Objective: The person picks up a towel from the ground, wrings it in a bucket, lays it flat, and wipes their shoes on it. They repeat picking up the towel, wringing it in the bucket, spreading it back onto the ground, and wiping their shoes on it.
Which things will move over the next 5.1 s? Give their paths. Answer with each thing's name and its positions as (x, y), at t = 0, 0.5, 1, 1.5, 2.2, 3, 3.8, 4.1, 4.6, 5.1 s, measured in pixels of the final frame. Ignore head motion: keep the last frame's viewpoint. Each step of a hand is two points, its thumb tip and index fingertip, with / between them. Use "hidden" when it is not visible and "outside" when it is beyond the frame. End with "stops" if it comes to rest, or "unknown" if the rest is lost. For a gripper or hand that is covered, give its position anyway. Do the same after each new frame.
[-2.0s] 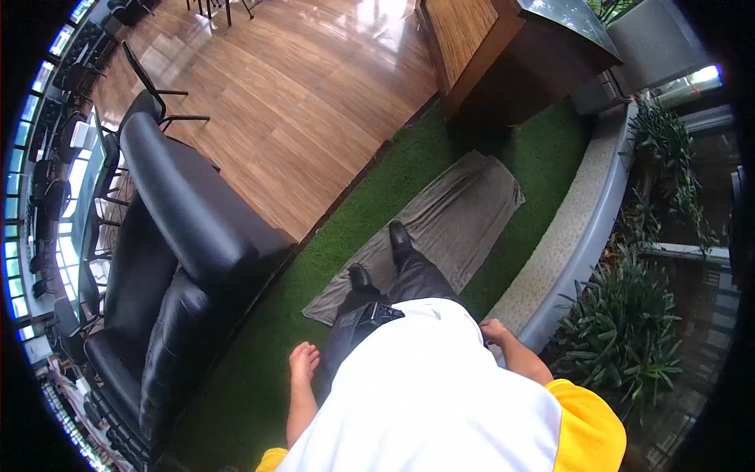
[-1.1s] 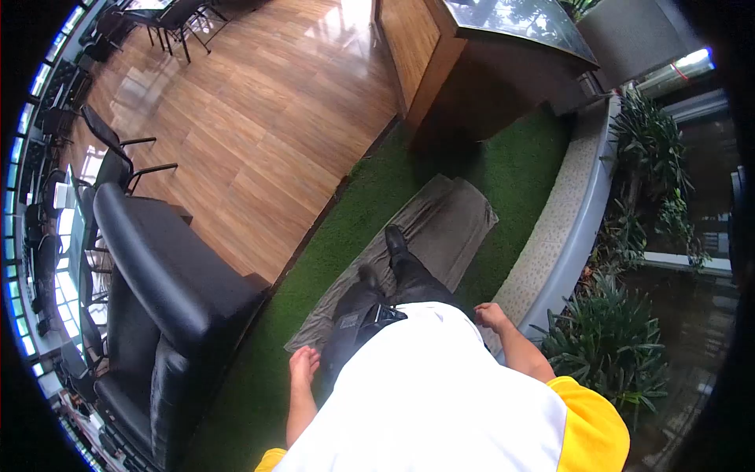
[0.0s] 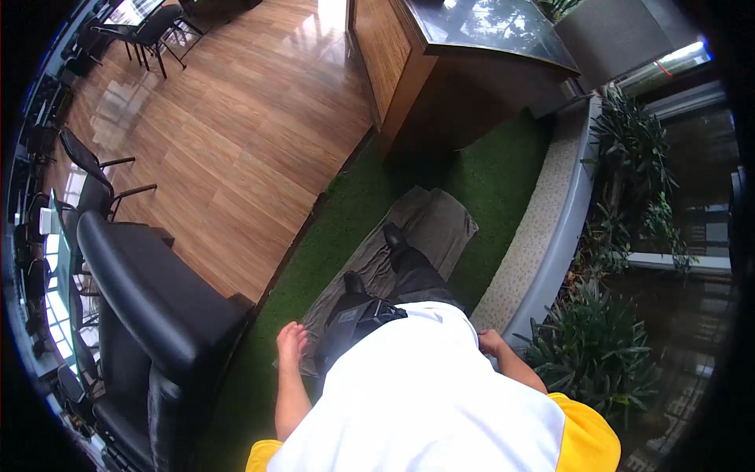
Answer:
left hand: (295, 327)/(296, 323) (342, 333)/(341, 328) (358, 310)/(357, 308) (384, 241)/(380, 240) (422, 199)/(419, 200) (462, 148)/(456, 152) (506, 143)/(502, 145) (501, 155)/(498, 157) (516, 172)/(513, 176) (524, 204)/(519, 205)
right hand: (475, 337)/(473, 338) (502, 278)/(498, 279) (520, 251)/(516, 252) (528, 271)/(523, 271) (534, 276)/(530, 276) (531, 283)/(526, 283) (487, 309)/(485, 308) (507, 309)/(504, 308) (468, 330)/(463, 327) (428, 341)/(420, 337)

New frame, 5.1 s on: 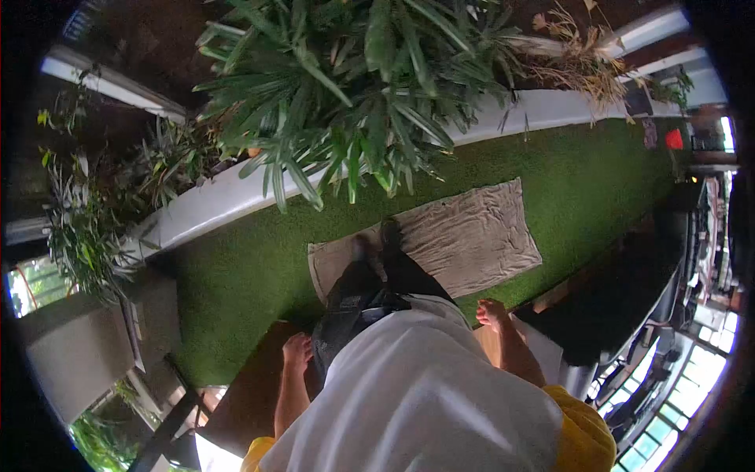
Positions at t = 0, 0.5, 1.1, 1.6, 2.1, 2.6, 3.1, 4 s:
left hand: (302, 336)/(305, 332) (330, 322)/(331, 319) (382, 300)/(382, 300) (430, 284)/(429, 283) (480, 265)/(482, 267) (508, 258)/(505, 260) (542, 229)/(541, 230) (558, 247)/(555, 247)
right hand: (478, 303)/(477, 303) (504, 297)/(501, 298) (537, 280)/(533, 282) (555, 266)/(551, 267) (582, 245)/(578, 247) (596, 236)/(592, 238) (610, 229)/(607, 231) (615, 240)/(612, 242)

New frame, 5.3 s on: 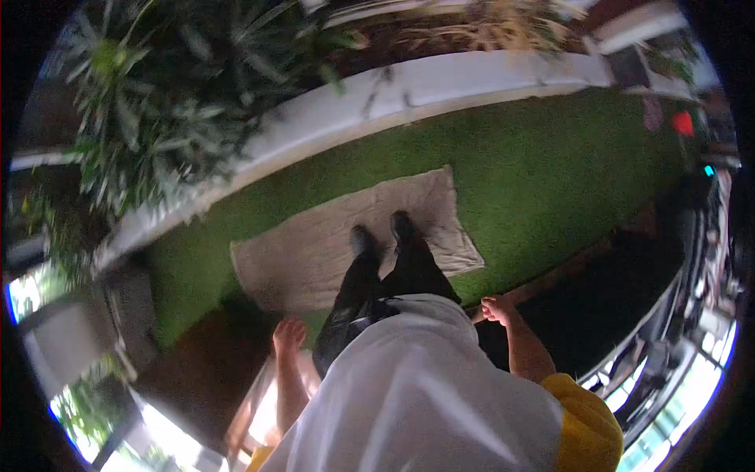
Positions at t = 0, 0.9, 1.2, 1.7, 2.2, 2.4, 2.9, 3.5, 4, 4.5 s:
left hand: (292, 322)/(293, 319) (248, 356)/(250, 354) (240, 364)/(243, 362) (211, 365)/(215, 363) (171, 350)/(173, 347) (167, 350)/(169, 347) (159, 332)/(161, 330) (162, 329)/(166, 327) (186, 341)/(188, 338) (204, 349)/(206, 348)
right hand: (483, 299)/(487, 303) (403, 325)/(401, 326) (385, 319)/(385, 318) (339, 328)/(342, 327) (290, 354)/(294, 354) (273, 352)/(278, 353) (268, 382)/(271, 381) (274, 397)/(274, 394) (299, 390)/(300, 388) (339, 389)/(340, 386)

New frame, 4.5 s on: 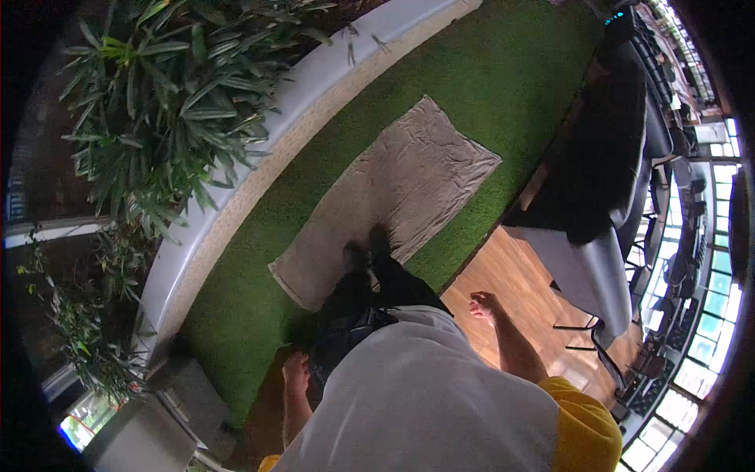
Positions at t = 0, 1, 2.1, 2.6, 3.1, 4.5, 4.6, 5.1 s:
left hand: (300, 354)/(302, 353) (376, 277)/(379, 281) (486, 185)/(482, 188) (508, 173)/(505, 176) (509, 216)/(508, 215) (466, 146)/(465, 144) (462, 158)/(460, 157) (408, 198)/(405, 200)
right hand: (470, 298)/(469, 298) (526, 220)/(523, 223) (577, 143)/(575, 149) (586, 116)/(582, 122) (553, 91)/(551, 96) (501, 52)/(503, 56) (495, 47)/(498, 51) (473, 65)/(476, 68)

